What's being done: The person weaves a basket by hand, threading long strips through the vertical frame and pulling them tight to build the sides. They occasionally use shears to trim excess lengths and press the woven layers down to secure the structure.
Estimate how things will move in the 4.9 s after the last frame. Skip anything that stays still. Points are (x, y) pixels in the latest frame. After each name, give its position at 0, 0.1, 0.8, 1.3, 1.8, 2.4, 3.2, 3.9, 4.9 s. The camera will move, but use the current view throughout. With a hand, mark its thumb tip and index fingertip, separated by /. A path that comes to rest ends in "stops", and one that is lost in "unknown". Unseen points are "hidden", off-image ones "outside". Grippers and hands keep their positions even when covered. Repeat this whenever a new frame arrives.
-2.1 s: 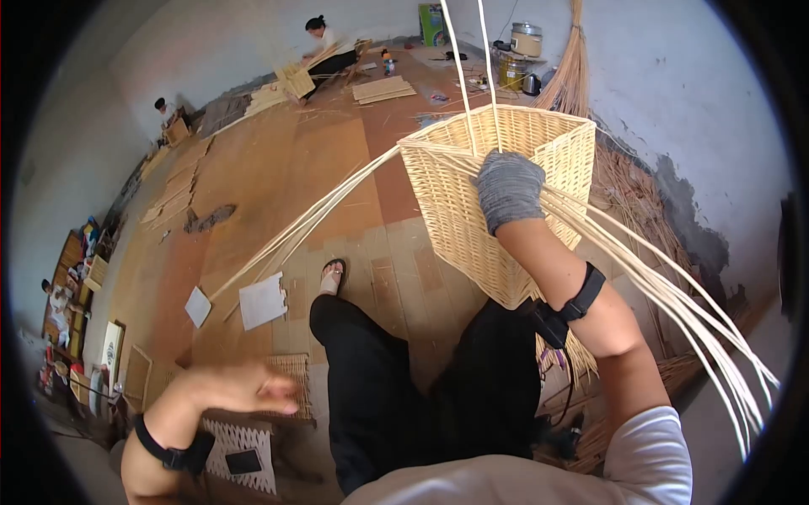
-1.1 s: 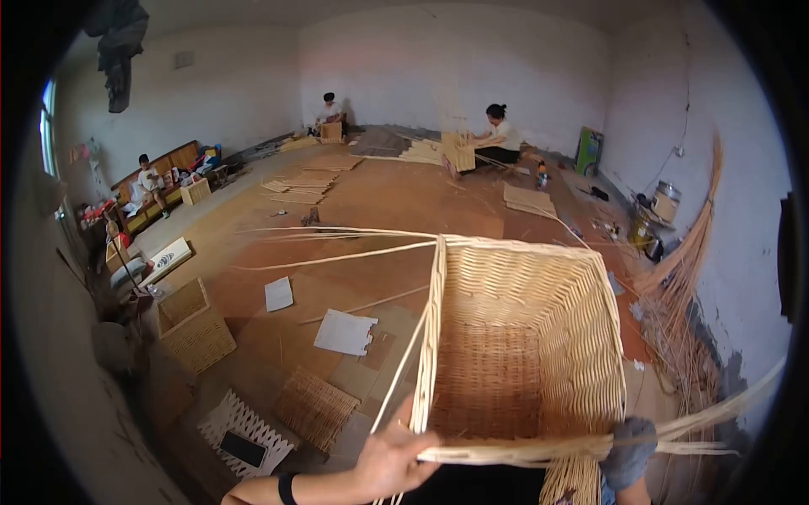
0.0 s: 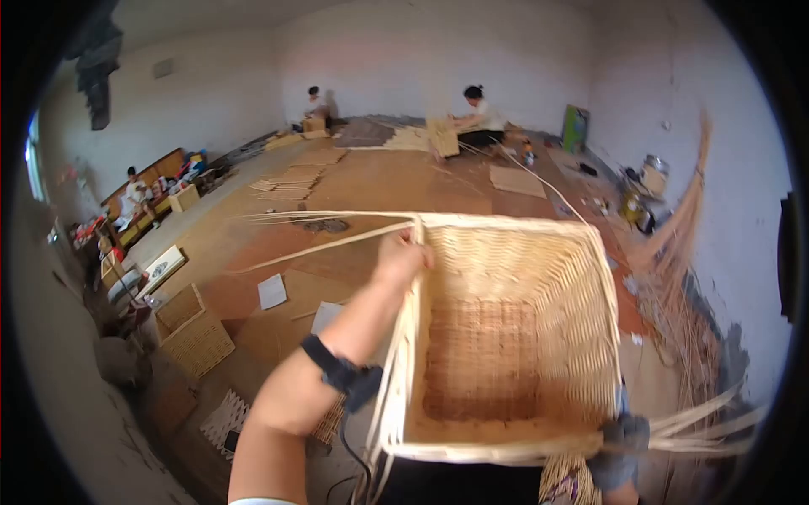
rectangular wicker basket: (503, 338) (499, 325) (535, 318) (542, 317) (541, 307) (552, 311) (542, 324) (537, 319) (509, 303)
left hand: (429, 259)/(429, 243) (427, 243)/(413, 240) (592, 353)/(593, 326) (582, 384)/(586, 374) (569, 358)/(566, 349) (571, 340)/(566, 332) (574, 322)/(570, 316) (575, 332)/(569, 325) (583, 335)/(578, 328)
right hand: (586, 435)/(597, 428) (588, 416)/(600, 401) (569, 362)/(579, 323) (603, 384)/(598, 385) (599, 367)/(590, 345) (623, 359)/(616, 342) (603, 366)/(607, 349) (623, 343)/(616, 340) (605, 357)/(595, 344)

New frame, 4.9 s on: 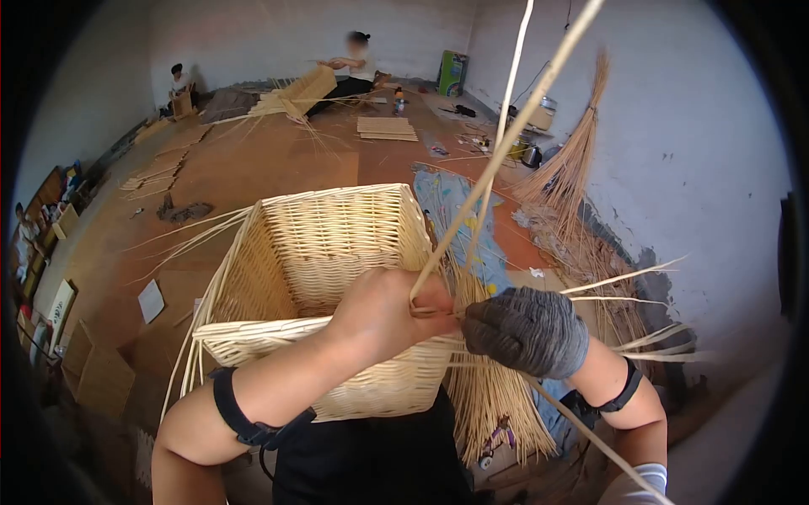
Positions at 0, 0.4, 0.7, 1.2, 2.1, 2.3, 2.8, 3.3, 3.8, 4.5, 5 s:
rectangular wicker basket: (329, 293) (330, 282) (332, 278) (332, 281) (304, 330) (297, 354) (358, 361) (387, 355) stops
left hand: (444, 322)/(436, 312) (447, 334)/(436, 324) (453, 347)/(441, 332) (449, 357)/(439, 283) (246, 424)/(236, 407) (248, 433)/(237, 418) (304, 447)/(307, 425) (393, 352)/(399, 341) (394, 353)/(398, 342) (387, 354)/(372, 332) (415, 388)/(392, 379)
right hand: (486, 343)/(466, 329) (467, 308)/(463, 297) (463, 318)/(449, 317) (452, 325)/(450, 329) (454, 440)/(452, 419) (399, 449)/(405, 431) (412, 438)/(407, 421) (425, 434)/(419, 419) (425, 433)/(414, 418) stops

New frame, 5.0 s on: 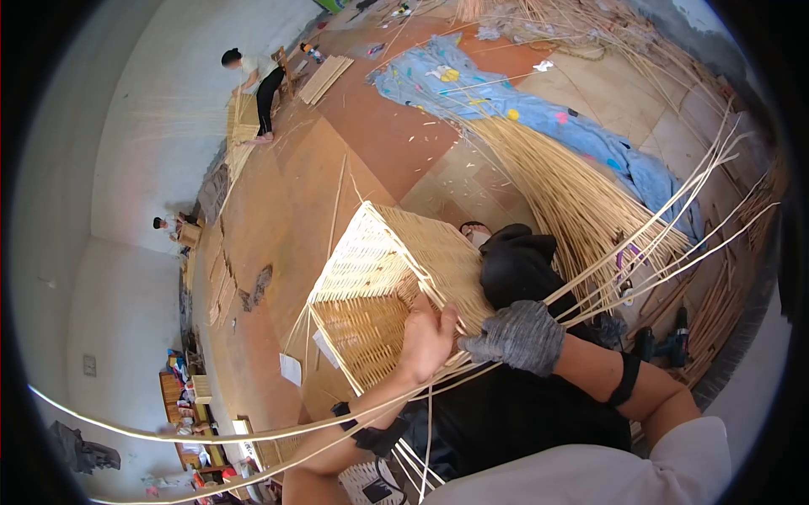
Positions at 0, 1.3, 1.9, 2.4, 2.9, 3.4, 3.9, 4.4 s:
rectangular wicker basket: (397, 300) (440, 260) (417, 259) (405, 281) (382, 312) (389, 306) (388, 306) (408, 292)
purple-handled shears: (626, 258) (625, 264) (623, 293) (618, 329) (497, 227) (489, 230) (526, 191) hidden
left hand: (455, 305)/(435, 308) (482, 353)/(460, 300) (493, 330)/(481, 288) (499, 328)/(485, 278) (492, 332)/(473, 283) (495, 328)/(477, 280) (496, 329)/(474, 281) (498, 333)/(477, 272)
right hand: (486, 352)/(470, 345) (627, 274)/(634, 271) (639, 261)/(645, 249) (613, 362)/(613, 342) (496, 247)/(499, 233) (486, 255)/(485, 237) (529, 232)/(529, 222) (610, 323)/(614, 314)

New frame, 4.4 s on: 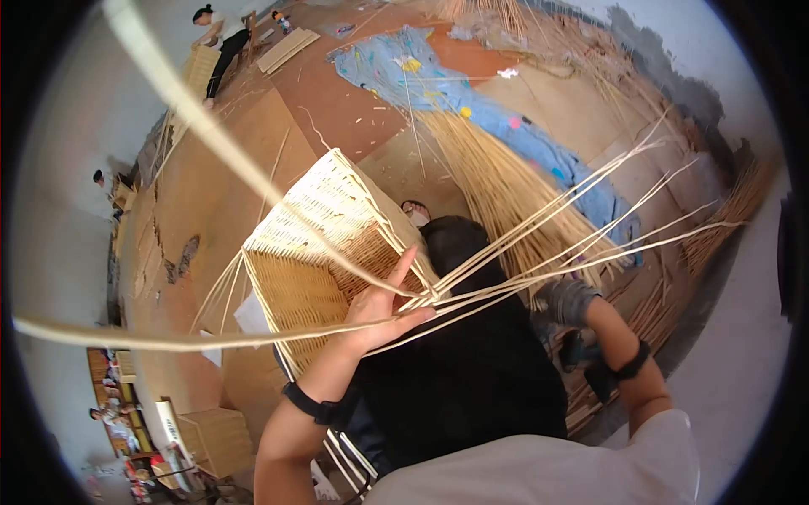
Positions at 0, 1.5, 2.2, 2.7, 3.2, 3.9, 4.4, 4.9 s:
rectangular wicker basket: (335, 263) (346, 233) (354, 233) (354, 230) (335, 257) (296, 295) (310, 287) (322, 276)
left hand: (426, 314)/(409, 250) (378, 256)/(377, 246) (388, 279)/(389, 263) (392, 264)/(389, 246) (359, 341)/(353, 329) (367, 300)/(357, 289) (358, 269)/(362, 261) (376, 335)/(369, 323)
right hand: (543, 317)/(546, 309) (425, 307)/(411, 273) (428, 311)/(412, 269) (424, 304)/(416, 265) (411, 292)/(424, 267) (401, 301)/(395, 284) (350, 195)/(329, 169) (482, 230)/(476, 233)

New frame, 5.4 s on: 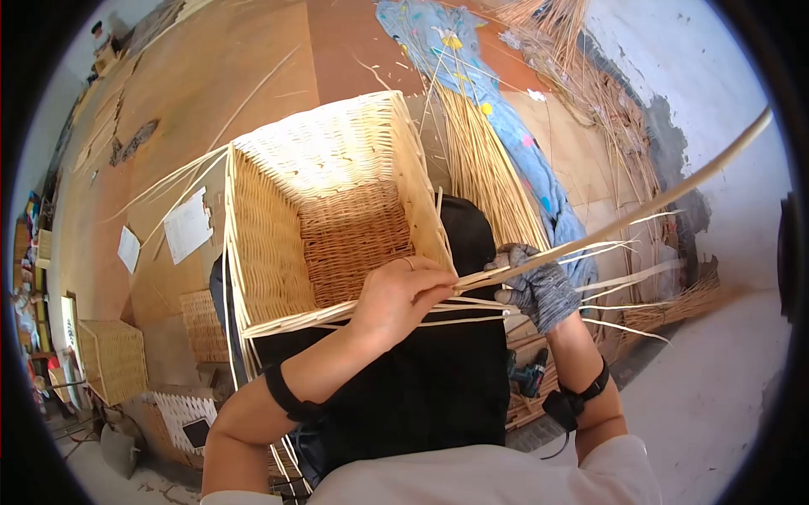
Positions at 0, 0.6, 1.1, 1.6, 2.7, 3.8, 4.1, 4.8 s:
left hand: (447, 291)/(453, 277) (450, 297)/(449, 286) (418, 301)/(432, 282) (54, 215)/(53, 203) (437, 308)/(448, 284) (133, 174)/(140, 165) (281, 30)/(280, 25) (354, 194)/(358, 193)
right hand: (517, 250)/(503, 251) (507, 296)/(501, 296) (410, 238)/(411, 236) (451, 231)/(446, 229) (480, 223)/(471, 227) (582, 102)/(540, 99) (432, 144)/(400, 119) (453, 200)/(435, 187)

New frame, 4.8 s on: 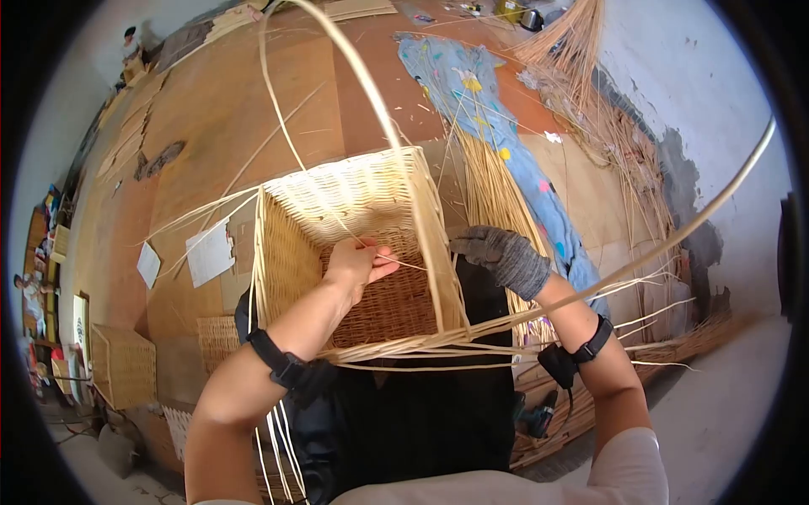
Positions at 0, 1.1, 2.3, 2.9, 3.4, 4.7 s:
rectangular wicker basket: (359, 255) (356, 259) (349, 270) (356, 259) (362, 256) (360, 268)
left hand: (376, 246)/(379, 244) (419, 255)/(433, 256) (446, 360)/(436, 356) (450, 366)/(449, 337) (473, 367)/(444, 276) (455, 339)/(450, 331)
right hand: (468, 256)/(452, 243) (474, 276)/(479, 273) (668, 298)/(670, 286) (572, 249)/(560, 237) (461, 218)/(461, 237) (452, 355)/(471, 344)

